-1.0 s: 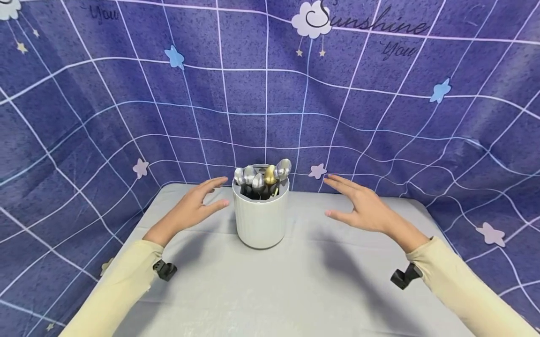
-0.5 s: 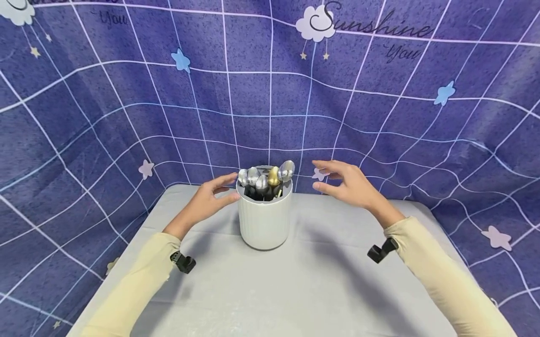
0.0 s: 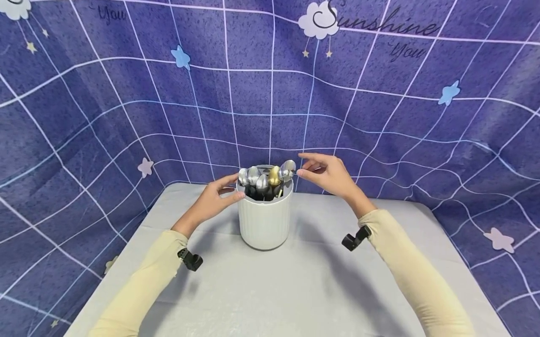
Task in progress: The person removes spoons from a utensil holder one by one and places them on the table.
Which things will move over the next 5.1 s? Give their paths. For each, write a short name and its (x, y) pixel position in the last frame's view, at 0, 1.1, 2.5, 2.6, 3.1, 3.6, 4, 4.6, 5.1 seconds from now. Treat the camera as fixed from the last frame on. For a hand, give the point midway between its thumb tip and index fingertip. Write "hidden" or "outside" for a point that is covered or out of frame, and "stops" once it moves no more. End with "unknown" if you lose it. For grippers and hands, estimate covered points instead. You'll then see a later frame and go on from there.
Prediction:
small spoon with thin cream handle: (284, 175) (284, 175) (282, 173) (282, 172) (278, 169) (278, 158) (289, 148) (313, 166) (316, 188)
right hand: (292, 165) (283, 168) (280, 170) (281, 169) (279, 154) (280, 133) (293, 118) (317, 135) (320, 158)

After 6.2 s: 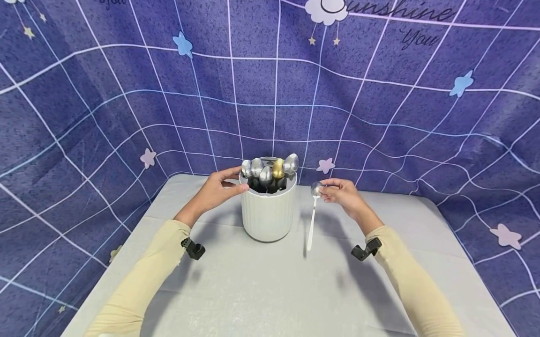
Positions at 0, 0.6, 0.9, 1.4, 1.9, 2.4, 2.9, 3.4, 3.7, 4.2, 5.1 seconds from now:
small spoon with thin cream handle: (313, 216) (307, 227) (306, 230) (304, 231) (304, 232) (305, 234) stops
right hand: (314, 187) (308, 200) (306, 203) (305, 205) (304, 207) (304, 210) (304, 212) (312, 210) (313, 206) (315, 186) (297, 163)

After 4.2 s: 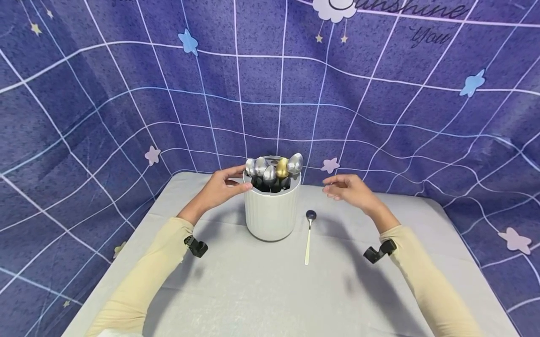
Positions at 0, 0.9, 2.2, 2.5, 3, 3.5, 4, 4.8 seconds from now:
silver spoon with white handle: (294, 166) (294, 166) (294, 166) (294, 166) (294, 165) (289, 162) (290, 155) (318, 147)
right hand: (319, 186) (301, 163) (293, 163) (293, 162) (294, 157) (291, 144) (293, 129) (324, 120)

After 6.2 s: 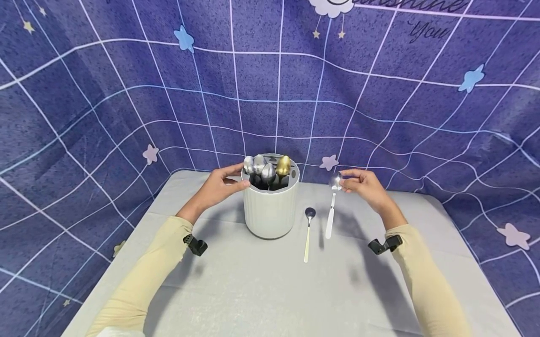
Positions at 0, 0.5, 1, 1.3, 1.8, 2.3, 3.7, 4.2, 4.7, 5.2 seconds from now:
silver spoon with white handle: (332, 207) (331, 219) (328, 226) (328, 229) (326, 230) stops
right hand: (335, 178) (332, 192) (329, 199) (328, 203) (327, 205) (325, 209) (330, 214) (328, 204) (320, 186) (304, 165)

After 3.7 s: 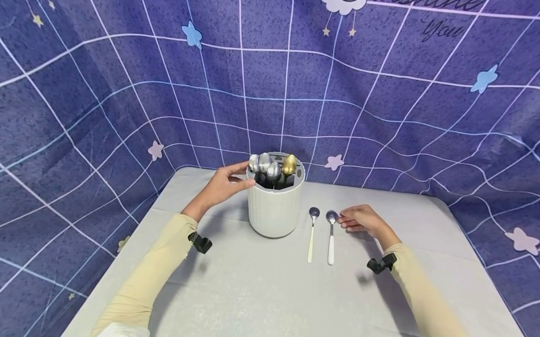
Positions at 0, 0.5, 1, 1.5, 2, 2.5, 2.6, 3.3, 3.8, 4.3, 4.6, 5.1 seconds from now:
ornate gold spoon: (289, 166) (289, 166) (289, 166) (289, 166) (289, 166) (289, 166) (289, 166) (289, 166) (287, 168) (289, 165) (289, 162) (293, 154)
right hand: (334, 214) (333, 204) (326, 186) (311, 165) (294, 160) (287, 161) (286, 162) (285, 165) (284, 166) (288, 162) (289, 153) (295, 133)

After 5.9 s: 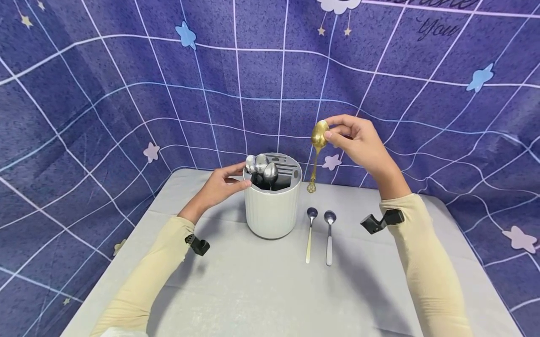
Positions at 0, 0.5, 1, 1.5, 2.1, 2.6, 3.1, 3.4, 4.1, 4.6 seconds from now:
ornate gold spoon: (316, 156) (337, 173) (347, 191) (350, 206) (350, 223) (350, 231) (349, 234) stops
right hand: (319, 130) (337, 147) (347, 166) (348, 182) (347, 198) (347, 208) (347, 213) (344, 214) (342, 217) (348, 217)

